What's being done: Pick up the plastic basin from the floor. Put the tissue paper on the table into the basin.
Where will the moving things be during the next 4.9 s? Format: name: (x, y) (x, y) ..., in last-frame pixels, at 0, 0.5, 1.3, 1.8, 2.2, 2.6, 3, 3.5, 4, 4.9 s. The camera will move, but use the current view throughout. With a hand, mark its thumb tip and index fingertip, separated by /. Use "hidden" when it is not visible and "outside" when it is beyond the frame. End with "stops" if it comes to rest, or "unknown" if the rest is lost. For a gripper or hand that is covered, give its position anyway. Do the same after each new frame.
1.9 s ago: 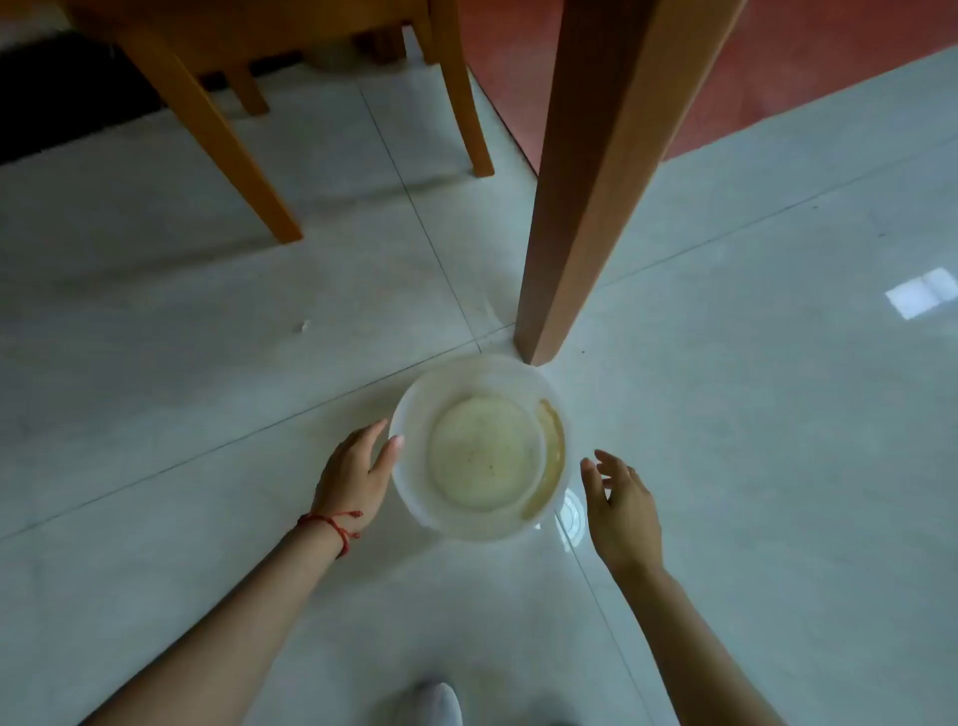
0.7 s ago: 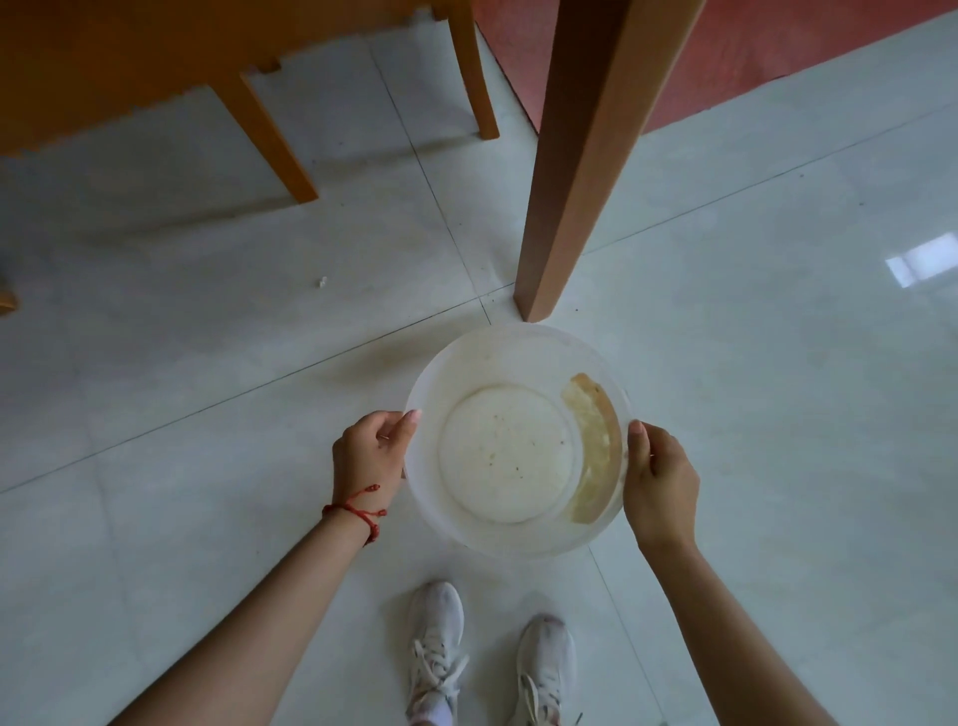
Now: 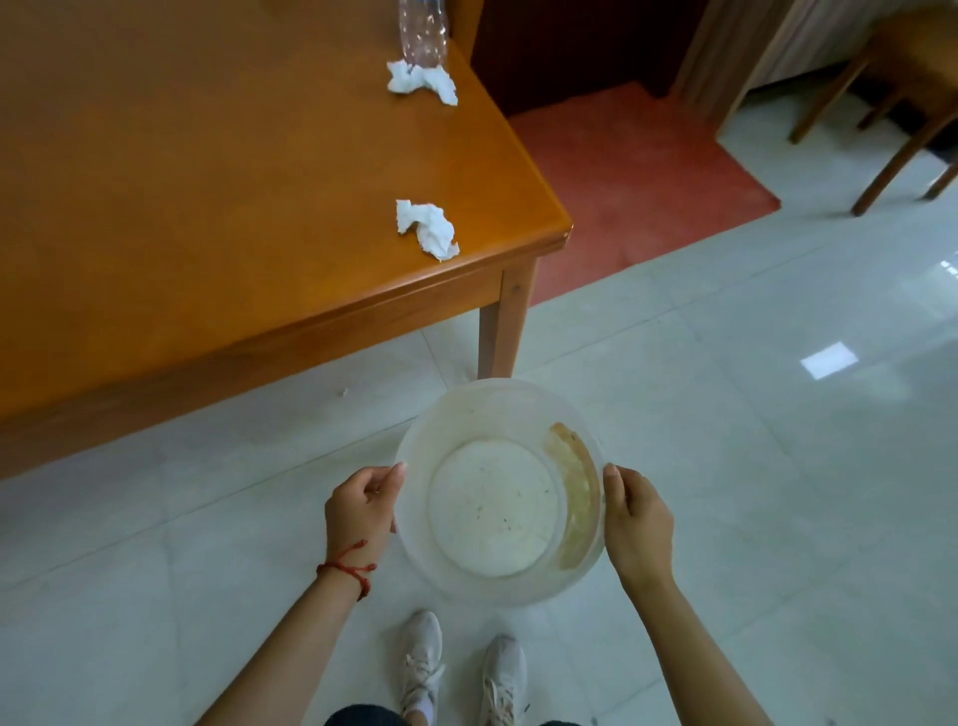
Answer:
translucent plastic basin: (500, 491) (493, 517) (450, 443) (479, 402) (495, 385) (478, 381) (473, 382) (466, 391) (493, 412) (793, 501)
crumpled white tissue: (430, 229) (430, 229) (430, 229) (430, 229) (430, 229) (430, 229) (417, 229) (441, 290) (499, 429) (788, 519)
left hand: (401, 462)/(403, 484) (347, 479)/(349, 514) (321, 429)/(329, 463) (359, 412)/(372, 442) (381, 413)/(403, 449) (361, 417)/(381, 455) (356, 426)/(377, 463) (352, 428)/(376, 468) (375, 422)/(390, 462) (674, 416)/(660, 459)
right hand: (612, 466)/(591, 482) (654, 461)/(636, 497) (576, 374)/(579, 418) (572, 329)/(572, 365) (566, 295)/(558, 301) (439, 202)/(439, 178) (423, 230)/(416, 215) (440, 290)/(438, 279) (530, 339)/(531, 324) (956, 536)/(930, 520)

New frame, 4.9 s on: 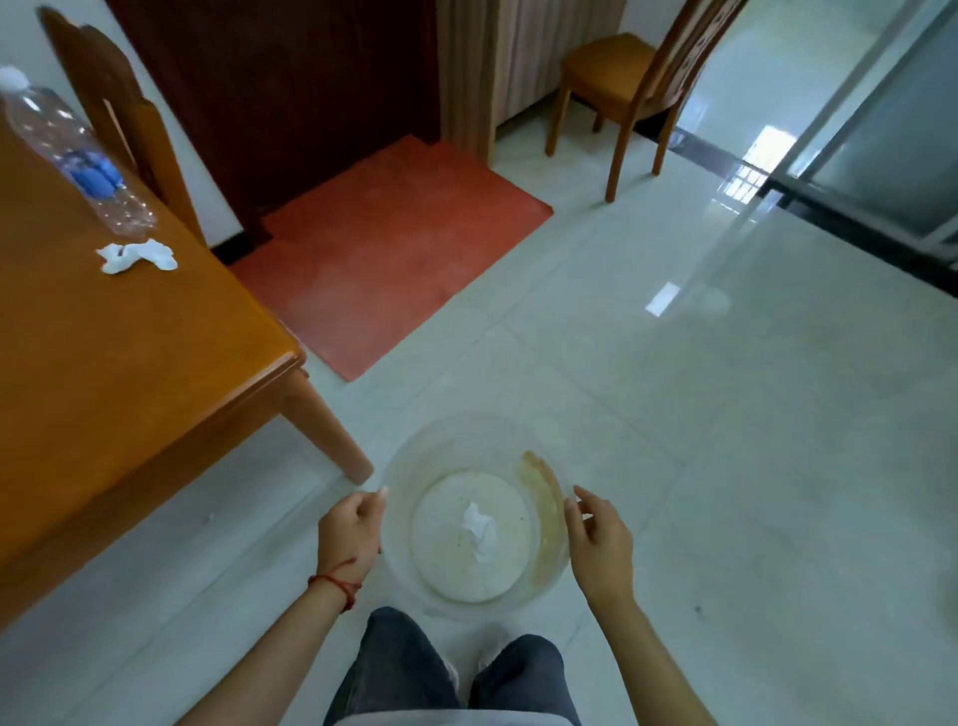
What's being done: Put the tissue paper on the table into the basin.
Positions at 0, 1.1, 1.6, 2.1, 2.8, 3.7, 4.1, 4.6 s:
translucent plastic basin: (474, 516) (624, 345) (594, 253) (512, 230) (379, 191) (325, 208) (307, 227) (305, 242)
crumpled white tissue: (479, 528) (625, 354) (600, 262) (523, 239) (391, 196) (339, 205) (319, 224) (313, 240)
left hand: (384, 487)/(378, 526) (558, 306)/(546, 332) (525, 244)/(529, 266) (447, 244)/(460, 268) (327, 223)/(344, 230) (317, 253)/(336, 250) (304, 277)/(324, 276) (309, 286)/(322, 287)
right hand: (571, 497)/(568, 487) (710, 351)/(704, 347) (657, 231)/(650, 230) (555, 189)/(547, 191) (407, 147)/(403, 154) (299, 165)/(294, 176) (275, 183)/(270, 194) (178, 212)/(157, 221)

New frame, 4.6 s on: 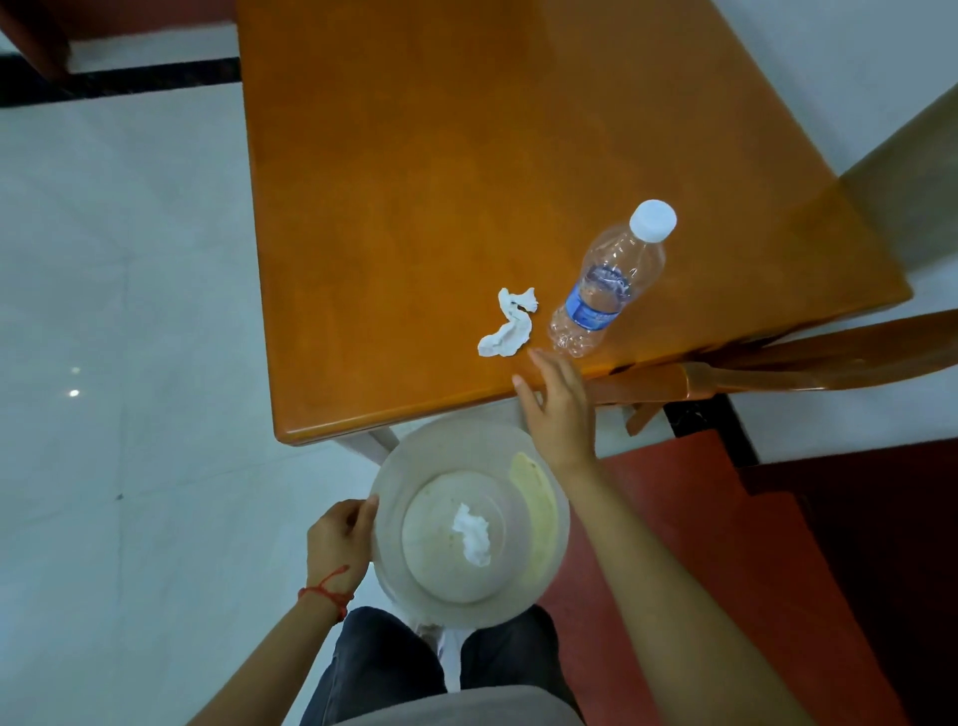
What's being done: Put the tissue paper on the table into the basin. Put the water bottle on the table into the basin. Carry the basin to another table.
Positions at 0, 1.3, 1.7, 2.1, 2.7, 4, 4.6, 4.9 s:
translucent plastic basin: (470, 521) (475, 516) (492, 521) (509, 511) (514, 506) (501, 541) (386, 621) outside
crumpled white tissue: (472, 534) (475, 526) (495, 540) (515, 532) (517, 527) hidden hidden hidden
curved crumpled white tissue: (512, 323) (504, 436) (504, 501) (511, 483) (514, 479) hidden hidden hidden
clear water bottle with blue label: (603, 286) (603, 286) (603, 286) (603, 286) (603, 289) (495, 528) (396, 591) (293, 683)
left hand: (371, 492)/(380, 510) (377, 493)/(385, 507) (394, 493)/(406, 514) (410, 481)/(420, 504) (413, 474)/(420, 489) (397, 531)/(407, 549) (265, 663)/(293, 683) outside
right hand: (518, 377)/(528, 353) (496, 436)/(493, 415) (505, 474)/(521, 435) (618, 333)/(679, 287) (609, 275)/(665, 230) (542, 473)/(545, 437) (459, 528)/(448, 521) (342, 611)/(332, 595)

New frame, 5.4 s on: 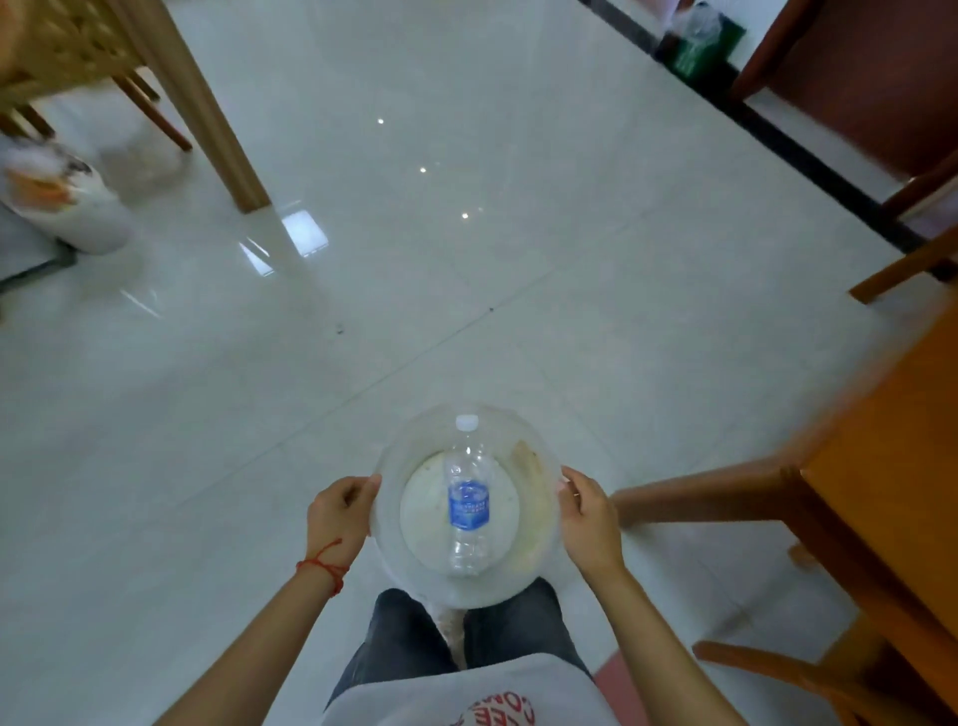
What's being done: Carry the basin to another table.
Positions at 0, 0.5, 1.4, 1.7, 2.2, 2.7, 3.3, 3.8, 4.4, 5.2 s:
translucent plastic basin: (467, 504) (455, 366) (524, 218) (589, 209) (712, 161) (800, 95) (901, 55) (951, 34) outside outside
clear water bottle with blue label: (469, 497) (455, 371) (523, 237) (585, 229) (700, 183) (785, 119) (881, 79) (930, 57) outside outside
left hand: (377, 472)/(383, 496) (372, 342)/(379, 361) (485, 166)/(480, 183) (559, 155)/(552, 172) (682, 110)/(672, 128) (773, 51)/(761, 68) (875, 15)/(866, 29) outside/(929, 4) outside outside
right hand: (562, 484)/(557, 469) (535, 342)/(528, 339) (594, 241)/(592, 242) (655, 238)/(650, 242) (779, 186)/(770, 194) (862, 115)/(854, 125) outside/(956, 86) outside outside outside

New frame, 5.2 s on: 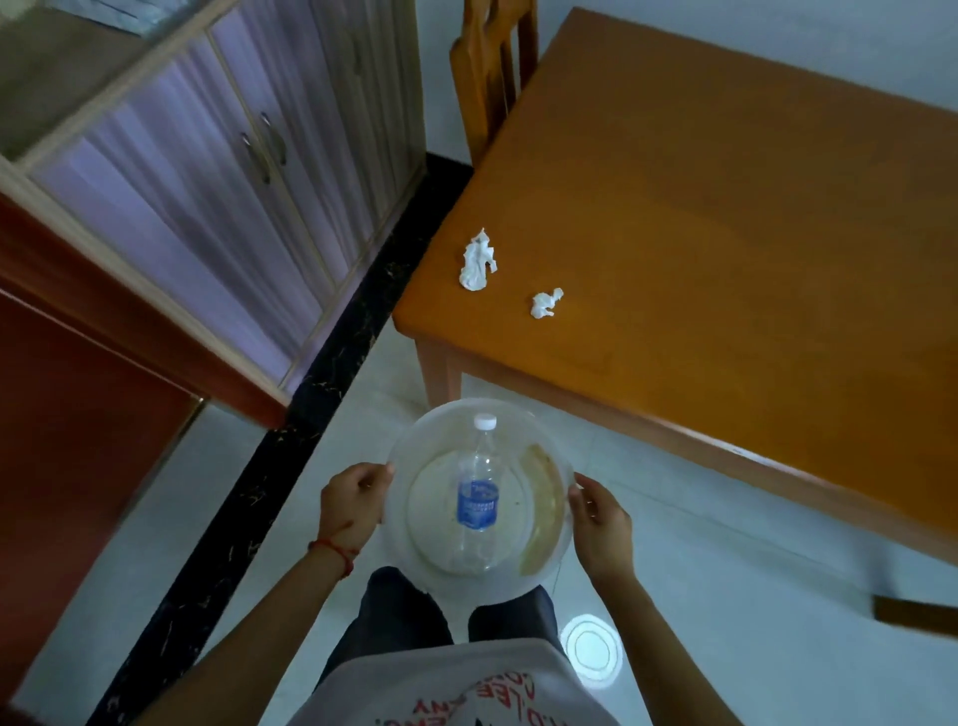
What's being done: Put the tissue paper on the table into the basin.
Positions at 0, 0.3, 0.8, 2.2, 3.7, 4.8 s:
translucent plastic basin: (477, 500) (462, 476) (469, 459) (455, 447) (432, 434) (427, 480)
clear water bottle with blue label: (477, 495) (464, 472) (470, 455) (457, 443) (428, 429) (431, 476)
long crumpled white tissue: (477, 260) (477, 260) (477, 260) (477, 260) (464, 291) (375, 492)
left hand: (394, 461)/(393, 486) (385, 430)/(382, 454) (389, 416)/(381, 446) (375, 422)/(377, 443) (349, 420)/(354, 432) (351, 437)/(345, 467)
right hand: (574, 483)/(566, 471) (559, 476)/(552, 465) (564, 447)/(572, 437) (459, 412)/(469, 396) (458, 286)/(461, 274) (503, 465)/(520, 455)

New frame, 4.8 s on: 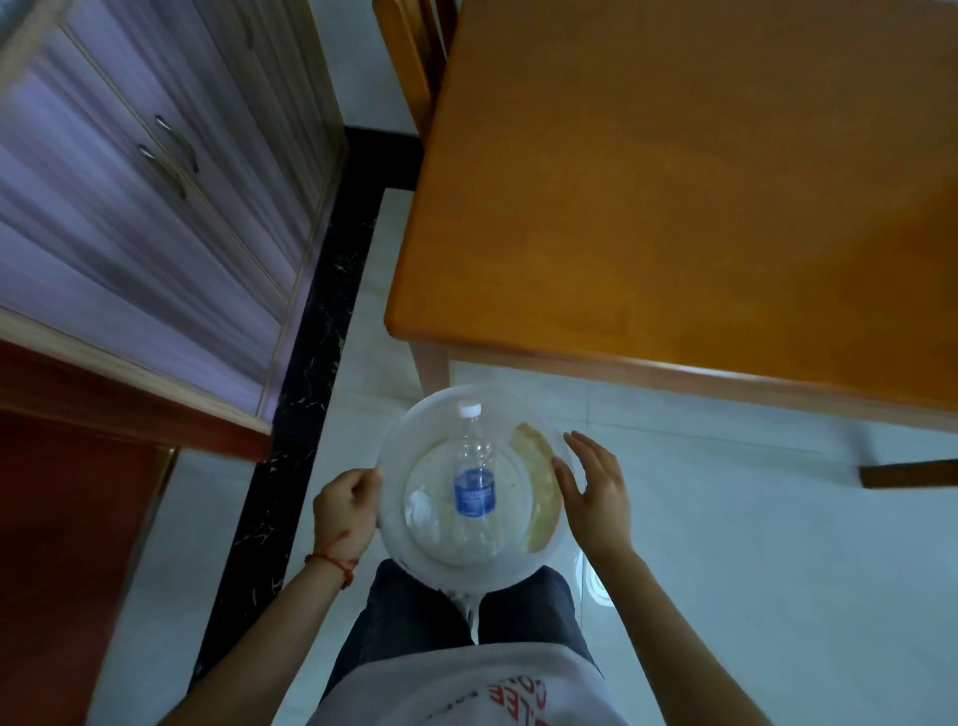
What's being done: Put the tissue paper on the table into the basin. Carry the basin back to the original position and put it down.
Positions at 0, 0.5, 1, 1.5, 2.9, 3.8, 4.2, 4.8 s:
translucent plastic basin: (472, 488) (548, 549) (661, 634) outside outside outside outside (941, 560)
clear water bottle with blue label: (474, 484) (552, 544) (668, 632) outside outside outside outside (947, 560)
long crumpled white tissue: (422, 516) (495, 559) (603, 604) (694, 663) outside outside outside (926, 542)
left hand: (379, 465)/(381, 498) (463, 490)/(457, 519) (615, 534)/(597, 551) (746, 607)/(711, 607) outside outside outside (926, 511)/(912, 510)
right hand: (553, 455)/(561, 437) (657, 560)/(650, 544) outside/(754, 699) outside outside outside outside outside

